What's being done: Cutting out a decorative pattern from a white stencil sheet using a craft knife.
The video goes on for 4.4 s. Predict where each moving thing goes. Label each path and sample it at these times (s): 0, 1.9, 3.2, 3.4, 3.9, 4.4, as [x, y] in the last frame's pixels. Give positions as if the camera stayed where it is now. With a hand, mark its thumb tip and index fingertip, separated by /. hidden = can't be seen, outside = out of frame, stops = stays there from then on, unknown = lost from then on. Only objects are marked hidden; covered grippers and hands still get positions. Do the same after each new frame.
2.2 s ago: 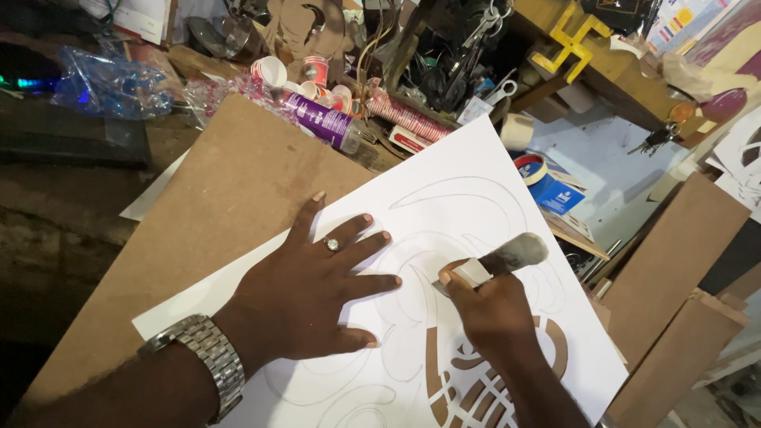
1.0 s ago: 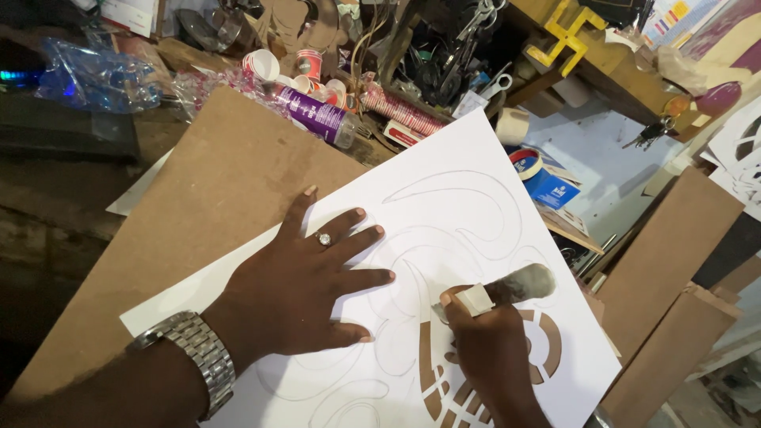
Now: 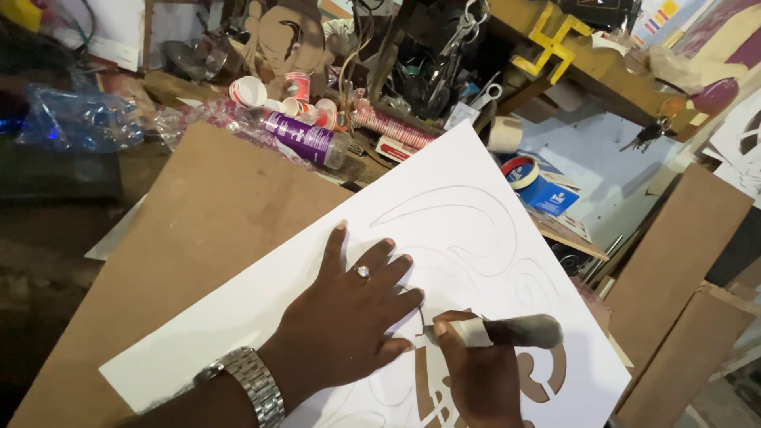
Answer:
white stencil sheet: [398, 327] [383, 297] [390, 294] stops
craft knife with taped grip: [497, 332] [490, 265] [463, 368] [462, 372] [479, 386] [475, 374]
left hand: [406, 352]/[414, 297] [355, 384]/[372, 367] [391, 426]/[383, 350] stops
right hand: [438, 320]/[440, 325] [442, 245]/[443, 231] [416, 354]/[416, 362] [411, 365]/[413, 371] [432, 363]/[430, 365] [429, 357]/[428, 359]

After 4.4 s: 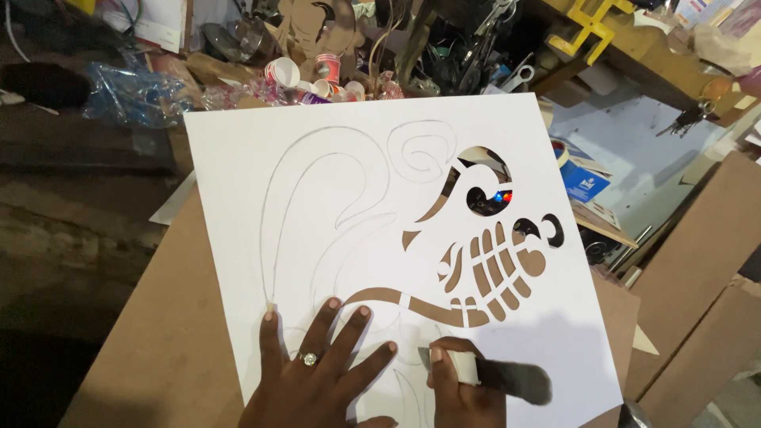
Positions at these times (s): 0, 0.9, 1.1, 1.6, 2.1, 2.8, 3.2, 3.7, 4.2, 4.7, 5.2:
white stencil sheet: [398, 287] [398, 288] [400, 288] [398, 285] [396, 283] [397, 283] [398, 282] [413, 281] [411, 277] stops
craft knife with taped grip: [486, 372] [485, 359] [477, 339] [469, 331] [464, 323] [463, 332] [462, 334] [480, 343] [462, 332] [461, 331] [456, 323]
left hand: [392, 423]/[387, 345] [390, 422]/[387, 346] [383, 407]/[381, 341] [389, 419]/[379, 338] [389, 423]/[376, 336] [387, 427]/[378, 337] [386, 426]/[378, 336] [371, 411]/[379, 311] [369, 401]/[377, 303] [366, 403]/[375, 302] [370, 398]/[374, 300]
right hand: [438, 351]/[437, 353] [429, 345]/[427, 343] [423, 324]/[421, 321] [418, 317]/[417, 314] [415, 320]/[414, 317] [415, 335]/[416, 332] [422, 343]/[420, 334] [425, 334]/[428, 325] [411, 322]/[410, 323] stops

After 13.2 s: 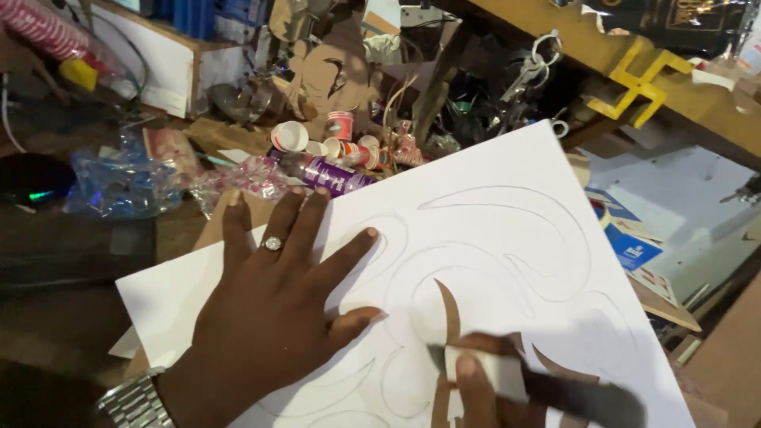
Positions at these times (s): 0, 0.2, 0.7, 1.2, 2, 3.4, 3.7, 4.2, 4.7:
white stencil sheet: [410, 333] [404, 331] [406, 330] [405, 333] [407, 338] [418, 339] [408, 340] [392, 346] [390, 350]
craft knife with taped grip: [535, 384] [518, 332] [521, 334] [520, 321] [533, 330] [545, 332] [524, 329] [503, 322] [499, 314]
right hand: [464, 345]/[474, 340] [443, 309]/[445, 308] [448, 310]/[446, 314] [442, 305]/[443, 312] [455, 323]/[459, 326] [486, 355]/[484, 340] [446, 314]/[445, 317] [424, 300]/[424, 304] [422, 303]/[420, 311]

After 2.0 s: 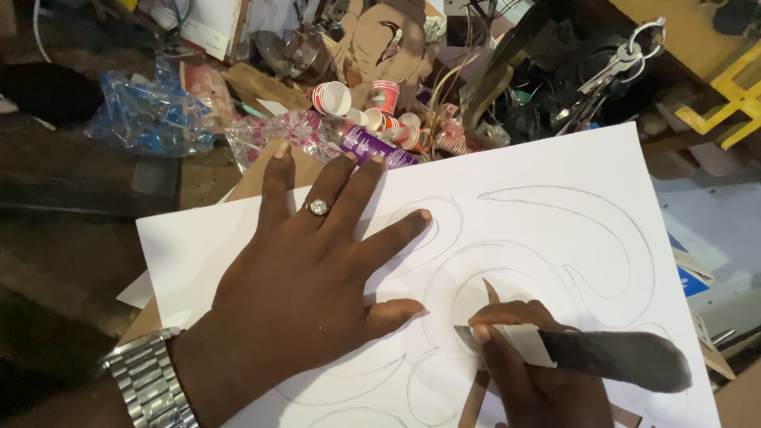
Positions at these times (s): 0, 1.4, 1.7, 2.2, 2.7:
white stencil sheet: [446, 333] [458, 337] [446, 336] [428, 339] [426, 342]
craft knife with taped grip: [568, 351] [583, 356] [563, 348] [543, 336] [539, 326]
left hand: [419, 317]/[419, 213] [425, 317]/[424, 215] [415, 291]/[422, 214] stops
right hand: [483, 325]/[484, 328] [513, 366]/[512, 350] [479, 315]/[473, 317] [460, 295]/[456, 299] [456, 298]/[449, 305]

